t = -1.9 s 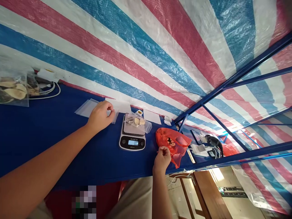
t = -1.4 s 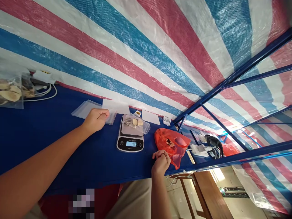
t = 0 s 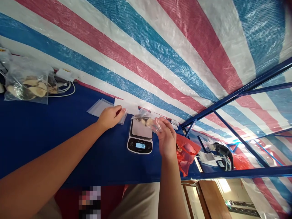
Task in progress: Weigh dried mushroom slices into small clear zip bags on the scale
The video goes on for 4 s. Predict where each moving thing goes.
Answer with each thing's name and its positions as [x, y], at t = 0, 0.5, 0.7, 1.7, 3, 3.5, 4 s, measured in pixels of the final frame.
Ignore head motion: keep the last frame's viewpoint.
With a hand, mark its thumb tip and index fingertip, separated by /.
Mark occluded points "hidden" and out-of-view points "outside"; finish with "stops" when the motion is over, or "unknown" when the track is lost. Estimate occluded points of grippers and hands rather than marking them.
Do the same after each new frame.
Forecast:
filled clear zip bag of mushroom slices: [148, 122] [149, 121] [59, 94] stops
right hand: [163, 123]/[161, 120] [163, 126]/[162, 122] [162, 148]/[163, 150] [167, 144]/[168, 145] [84, 74]/[79, 72] [83, 109]/[95, 111] [107, 96]/[108, 101]

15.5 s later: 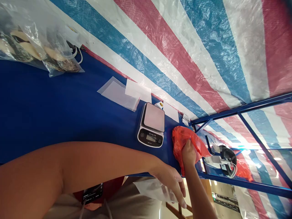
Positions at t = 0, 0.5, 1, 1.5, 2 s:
handful of dried mushroom slices: hidden hidden [192, 148] [189, 151] [184, 145]
left hand: [175, 214]/[184, 200] [175, 214]/[184, 199] [175, 213]/[184, 198] [177, 204]/[186, 189] [177, 200]/[185, 186]
right hand: [185, 145]/[183, 139] [184, 144]/[184, 142] [189, 138]/[193, 141] [186, 142]/[187, 143] [181, 136]/[182, 139]

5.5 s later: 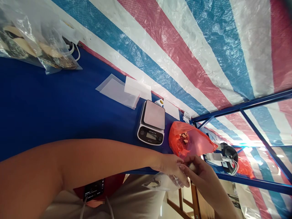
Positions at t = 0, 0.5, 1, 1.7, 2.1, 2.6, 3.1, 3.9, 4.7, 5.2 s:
small clear zip bag: hidden [163, 181] [163, 179] [169, 118] [160, 119] stops
handful of dried mushroom slices: [192, 166] [172, 172] [154, 179] [162, 116] [155, 114] stops
pale dried mushroom slice: hidden hidden hidden hidden hidden [177, 149] [180, 142] [176, 132] [171, 128] [161, 120]
right hand: [180, 164]/[182, 165] [186, 163]/[184, 165] [181, 179]/[182, 187] [188, 129]/[186, 138] [179, 135]/[172, 139] [179, 144]/[177, 141] [177, 142]/[177, 138] [175, 133]/[170, 133] [174, 129]/[172, 130] [178, 139]/[177, 144]

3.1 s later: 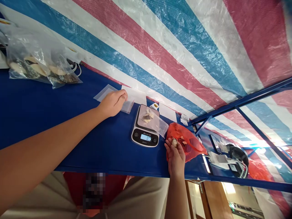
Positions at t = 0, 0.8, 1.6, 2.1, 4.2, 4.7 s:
pale dried mushroom slice: [174, 142] [169, 132] [164, 129] [154, 122] stops
left hand: [125, 99]/[123, 102] [129, 107]/[119, 106] [129, 107]/[120, 106] [131, 103]/[125, 103] [132, 100]/[131, 97] [131, 100]/[131, 97]
right hand: [172, 143]/[173, 139] [168, 133]/[165, 134] [167, 130]/[167, 131] [172, 139]/[172, 145] [183, 137]/[182, 136] [184, 142]/[184, 140]

